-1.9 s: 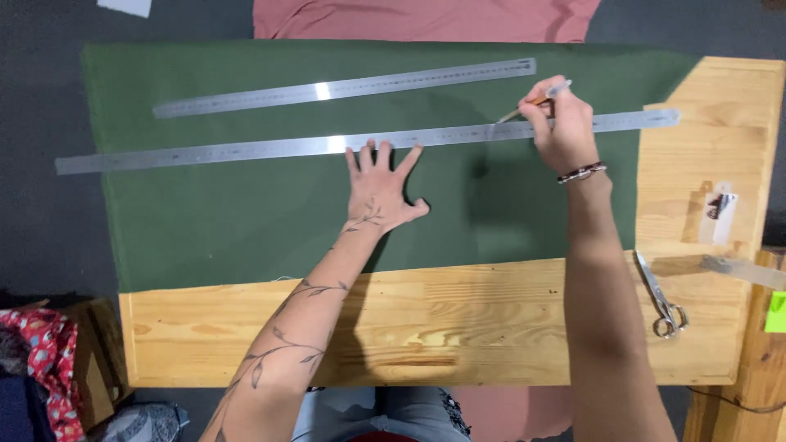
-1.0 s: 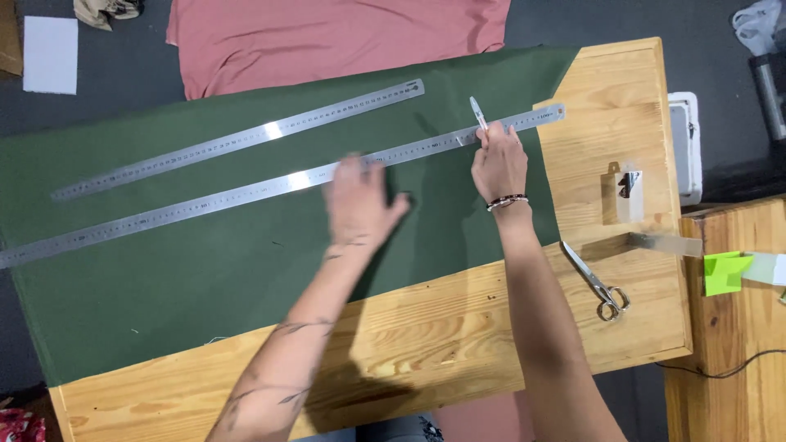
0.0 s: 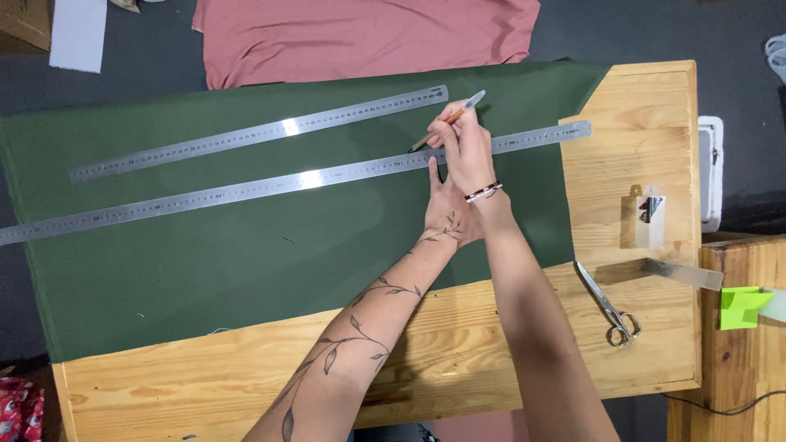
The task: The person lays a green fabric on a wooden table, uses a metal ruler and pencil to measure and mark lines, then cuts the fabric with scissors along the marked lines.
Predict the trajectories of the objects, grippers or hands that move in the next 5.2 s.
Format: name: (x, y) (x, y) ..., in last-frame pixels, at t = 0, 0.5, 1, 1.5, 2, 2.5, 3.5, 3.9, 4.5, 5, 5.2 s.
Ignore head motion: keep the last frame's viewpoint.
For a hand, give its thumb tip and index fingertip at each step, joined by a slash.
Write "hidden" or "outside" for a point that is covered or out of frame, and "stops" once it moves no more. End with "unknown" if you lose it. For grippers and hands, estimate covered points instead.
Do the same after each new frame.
long metal ruler: (301, 182) (301, 182) (301, 182) (301, 182) (282, 200) (295, 219) (508, 303) (577, 310) (647, 298) (656, 302) (656, 302)
pencil with white cap: (447, 122) (453, 122) (597, 107) (621, 119) (525, 195) (533, 290) outside outside outside (642, 368) (628, 330)
left hand: (485, 199)/(484, 157) (491, 211)/(488, 163) (491, 222)/(482, 156) (494, 219)/(482, 156) (428, 293)/(431, 250) (355, 317)/(344, 276) (355, 312)/(340, 273) stops
right hand: (439, 119)/(444, 120) (440, 122)/(447, 123) (578, 103)/(584, 110) (615, 110)/(612, 116) (519, 208)/(527, 194) (472, 295)/(482, 279) outside outside (609, 432)/(613, 437) (640, 387)/(643, 367) (633, 333)/(617, 326)

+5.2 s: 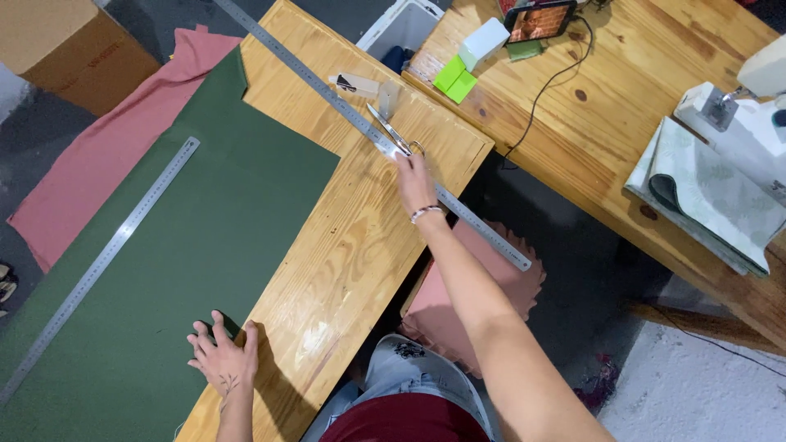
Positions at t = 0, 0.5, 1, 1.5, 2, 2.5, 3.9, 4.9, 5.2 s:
long metal ruler: (368, 130) (368, 130) (365, 144) (370, 150) stops
pencil with white cap: (400, 160) (375, 171) stops
metal scissors: (393, 133) (393, 133) (393, 135) (399, 140) (275, 241) (209, 329) (206, 314) (122, 423) outside
left hand: (248, 323)/(217, 315) (249, 323)/(216, 314) (250, 322)/(215, 312) (252, 323)/(218, 311) (254, 328)/(221, 313) (229, 372)/(208, 362) outside outside outside
right hand: (400, 158)/(398, 164) (393, 165)/(397, 149) (397, 167)/(401, 154) (414, 155)/(421, 150) (291, 260)/(309, 249) (209, 345)/(219, 317) (209, 334)/(236, 321) (146, 406)/(155, 404) (149, 429)/(158, 428)

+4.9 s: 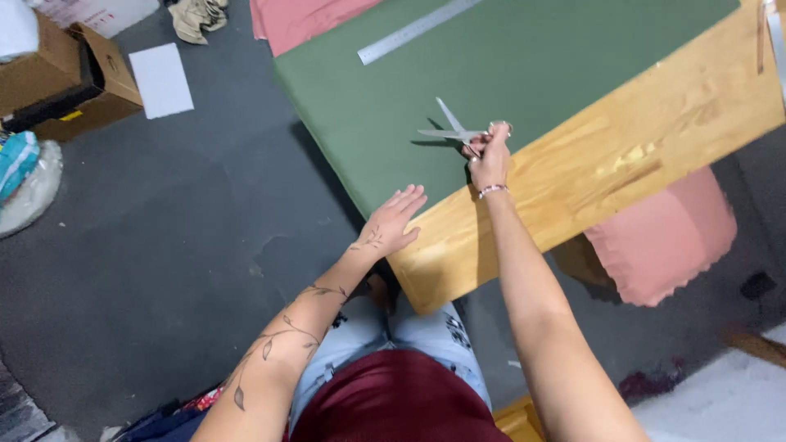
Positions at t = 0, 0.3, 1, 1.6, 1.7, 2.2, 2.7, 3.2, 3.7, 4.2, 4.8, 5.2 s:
metal scissors: (464, 135) (458, 152) (574, 249) (446, 185) (440, 174) (419, 176) (310, 167) (282, 156) (293, 152) (292, 151) (297, 147) (304, 143)
left hand: (419, 234)/(427, 200) (416, 238)/(423, 206) (394, 248)/(414, 221) (377, 231)/(399, 218) (374, 220)/(393, 212) (310, 152)/(356, 118) (310, 129)/(314, 119) (310, 131)/(310, 125) (308, 131)/(307, 124) (308, 131)/(308, 124) (307, 129)/(307, 122) (307, 125)/(314, 115)
right hand: (479, 135)/(489, 137) (473, 156)/(477, 160) (552, 267)/(559, 279) (425, 173)/(427, 181) (419, 165)/(417, 179) (399, 168)/(398, 186) (277, 166)/(283, 191) (255, 148)/(247, 174) (269, 144)/(255, 167) (266, 144)/(254, 169) (270, 139)/(258, 165) (276, 137)/(264, 162)

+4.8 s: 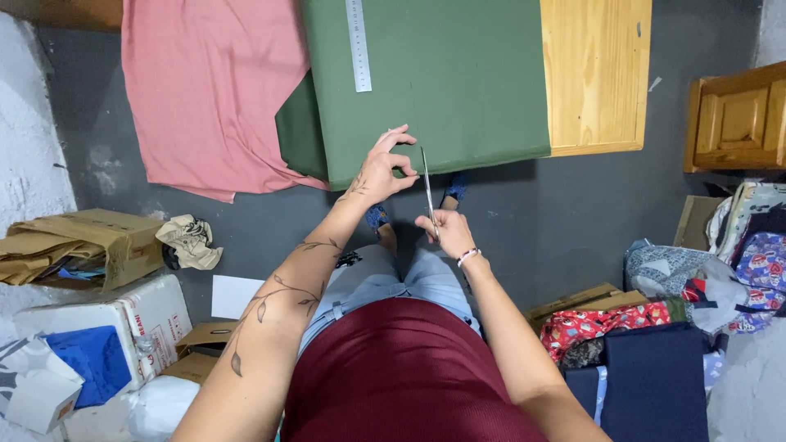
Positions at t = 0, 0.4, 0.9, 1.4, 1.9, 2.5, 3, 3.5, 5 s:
metal scissors: (429, 194) (427, 187) (427, 190) (424, 177) (422, 168) (421, 158) (419, 141) (417, 132) (416, 108)
left hand: (417, 177)/(412, 174) (421, 174)/(415, 163) (365, 77)/(343, 45) stops
right hand: (413, 216)/(431, 238) (412, 210)/(430, 231) (414, 212)/(432, 232) (410, 202)/(429, 223) (409, 188)/(425, 212) (405, 177)/(429, 202) (402, 163)/(420, 188) (401, 154)/(419, 181) (397, 127)/(420, 153)

